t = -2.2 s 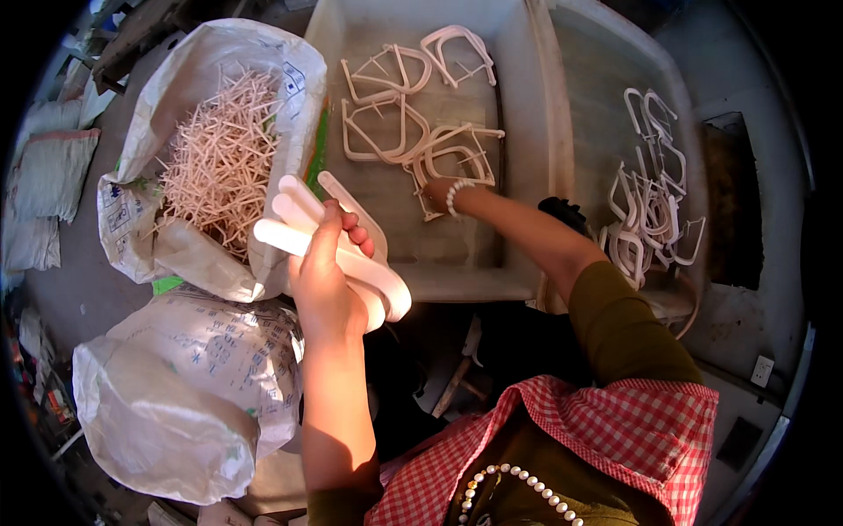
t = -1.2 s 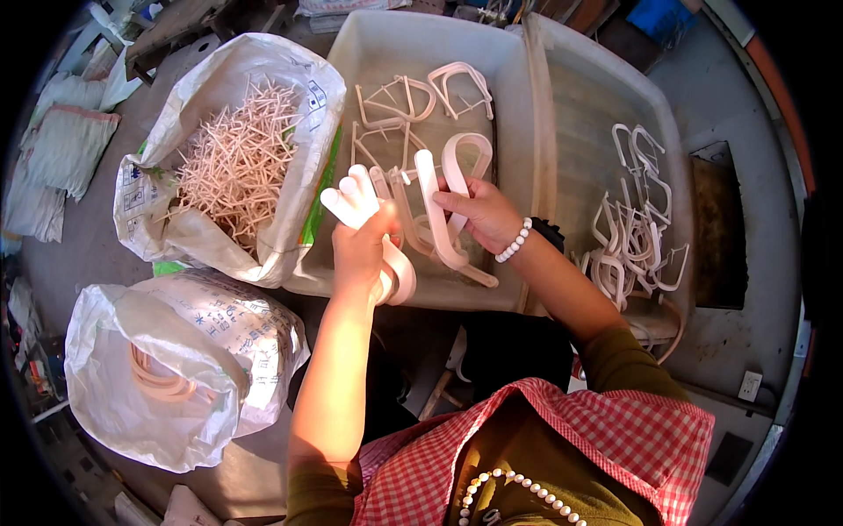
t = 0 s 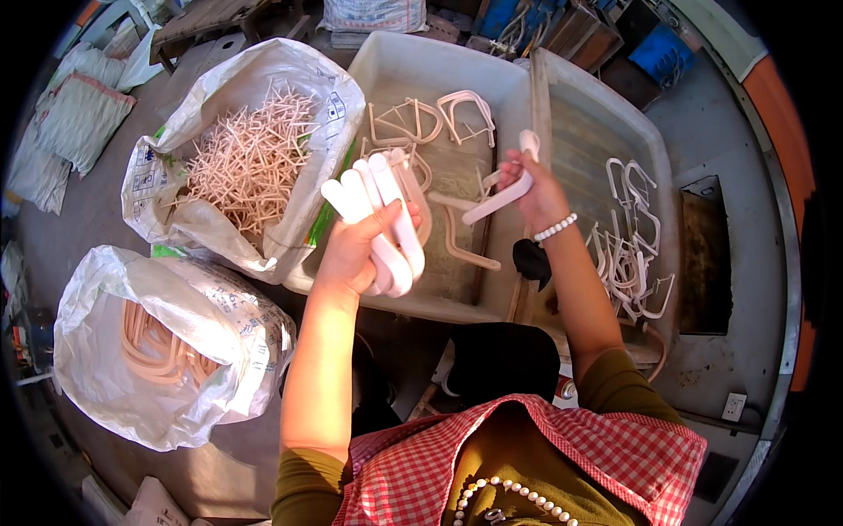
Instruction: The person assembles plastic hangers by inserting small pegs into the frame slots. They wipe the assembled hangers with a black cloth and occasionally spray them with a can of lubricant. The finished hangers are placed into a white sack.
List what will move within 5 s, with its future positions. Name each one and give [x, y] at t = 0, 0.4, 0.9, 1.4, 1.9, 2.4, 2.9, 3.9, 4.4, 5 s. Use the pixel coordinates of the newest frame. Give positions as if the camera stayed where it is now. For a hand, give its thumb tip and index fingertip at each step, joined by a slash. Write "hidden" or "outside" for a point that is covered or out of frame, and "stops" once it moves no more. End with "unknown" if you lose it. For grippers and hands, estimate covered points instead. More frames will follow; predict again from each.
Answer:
bunch of pale pink plastic hangers: [379, 224] [377, 230] [363, 232] [393, 251] [378, 247] [403, 255] [394, 233] [392, 235] [391, 240] [427, 257]
pale pink hanger frame with sprue: [485, 204] [510, 163] [438, 227] [443, 235] [449, 238] [508, 148] [536, 143] hidden hidden hidden
left hand: [397, 203]/[402, 197] [391, 202]/[391, 196] [360, 190]/[375, 180] [403, 226]/[413, 218] [375, 262]/[378, 228] [402, 281]/[412, 255] [413, 220]/[410, 202] [446, 248]/[426, 209] [413, 218]/[406, 201] [437, 252]/[438, 224]
right hand: [526, 153]/[509, 155] [544, 143]/[527, 136] [511, 244]/[493, 238] [483, 253]/[461, 238] [452, 230]/[444, 210] [548, 162]/[541, 156] [531, 158]/[539, 162] [462, 128]/[441, 140] [451, 11]/outside [521, 266]/[531, 248]

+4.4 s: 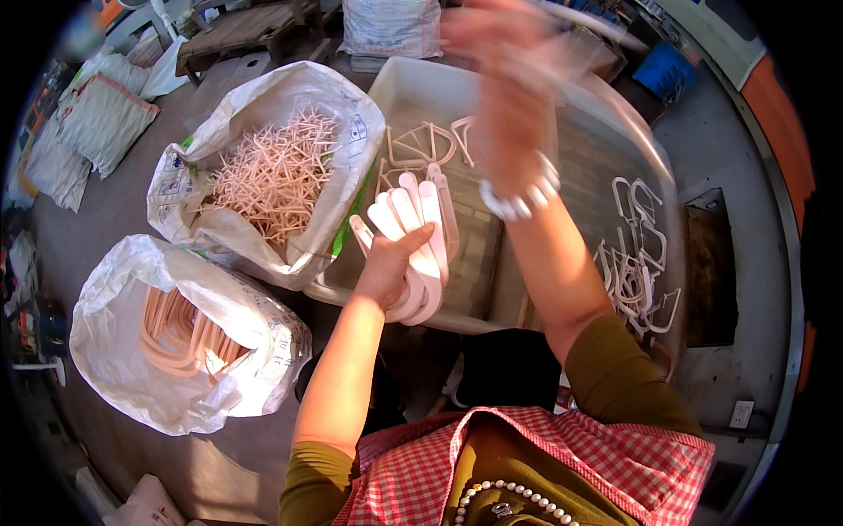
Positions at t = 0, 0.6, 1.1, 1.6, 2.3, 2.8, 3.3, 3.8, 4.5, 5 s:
bunch of pale pink plastic hangers: [411, 247] [443, 263] [454, 272] [445, 297] [444, 301] [430, 307] [442, 286] [438, 302] [448, 296] [451, 266]
black cloth: hidden [534, 269] [485, 211] [449, 234] [452, 242] [440, 244] [469, 206] [459, 241] [483, 229] [531, 283]
left hand: [431, 227]/[425, 214] [452, 258]/[454, 235] [476, 255]/[471, 235] [468, 279]/[469, 264] [467, 282]/[468, 262] [459, 289]/[466, 265] [461, 274]/[461, 251] [465, 295]/[465, 274] [472, 295]/[470, 273] [468, 270]/[460, 240]
right hand: [465, 53]/[462, 21] [531, 281]/[540, 264] [494, 226]/[498, 208] [455, 239]/[451, 223] [455, 252]/[451, 238] [438, 253]/[446, 233] [459, 202]/[463, 194] [452, 246]/[447, 230] [468, 224]/[471, 212] [529, 300]/[531, 283]

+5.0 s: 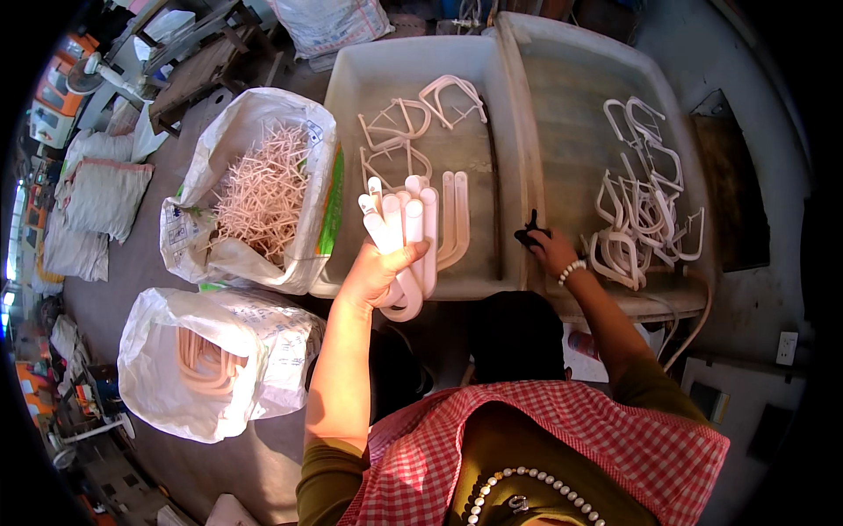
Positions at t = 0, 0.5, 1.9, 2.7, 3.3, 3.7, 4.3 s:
bunch of pale pink plastic hangers: [411, 243] [416, 235] [258, 342] [276, 399] [322, 440] [336, 442] [252, 419]
left hand: [424, 244]/[418, 214] [418, 220]/[419, 202] [285, 379]/[297, 379] [268, 438]/[284, 418] outside/[344, 445] [356, 503]/[375, 449] [347, 457]/[335, 434]
right hand: [533, 252]/[532, 234] [435, 229]/[414, 212] [230, 382]/[221, 317] [320, 372]/[298, 341] [359, 394]/[324, 417] [325, 426]/[282, 419] [371, 312]/[341, 310]

